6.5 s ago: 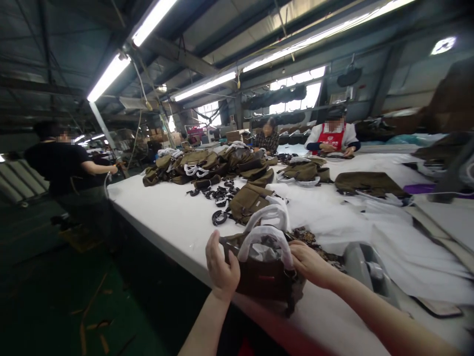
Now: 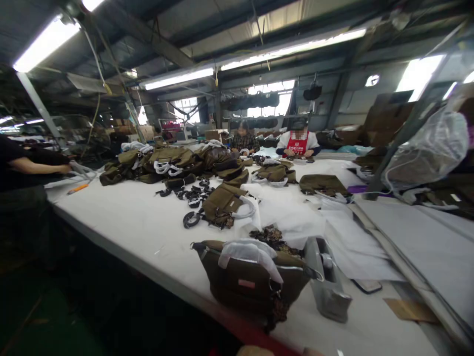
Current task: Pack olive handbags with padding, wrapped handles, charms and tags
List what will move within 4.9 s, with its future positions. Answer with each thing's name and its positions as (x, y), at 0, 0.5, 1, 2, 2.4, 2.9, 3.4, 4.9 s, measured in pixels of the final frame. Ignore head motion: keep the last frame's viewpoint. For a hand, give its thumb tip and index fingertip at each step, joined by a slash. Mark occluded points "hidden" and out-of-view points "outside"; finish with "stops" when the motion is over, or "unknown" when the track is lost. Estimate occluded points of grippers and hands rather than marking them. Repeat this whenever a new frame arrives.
leopard-print charm: (278, 311) (278, 311) (278, 308) (288, 319) (290, 317) (286, 324) (283, 326) (279, 315)

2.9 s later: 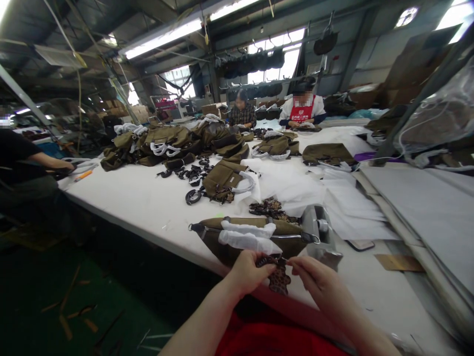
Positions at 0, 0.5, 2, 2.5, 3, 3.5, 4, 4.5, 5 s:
leopard-print charm: (279, 278) (277, 280) (274, 270) (284, 275) (269, 263) (267, 262) stops
left hand: (277, 267)/(279, 262) (277, 270)/(279, 260) (274, 256)/(272, 255) (271, 257)/(268, 261) (262, 268)/(259, 269) (259, 241)/(267, 253) (270, 253)/(272, 256) (265, 246)/(267, 259) (262, 246)/(266, 259)

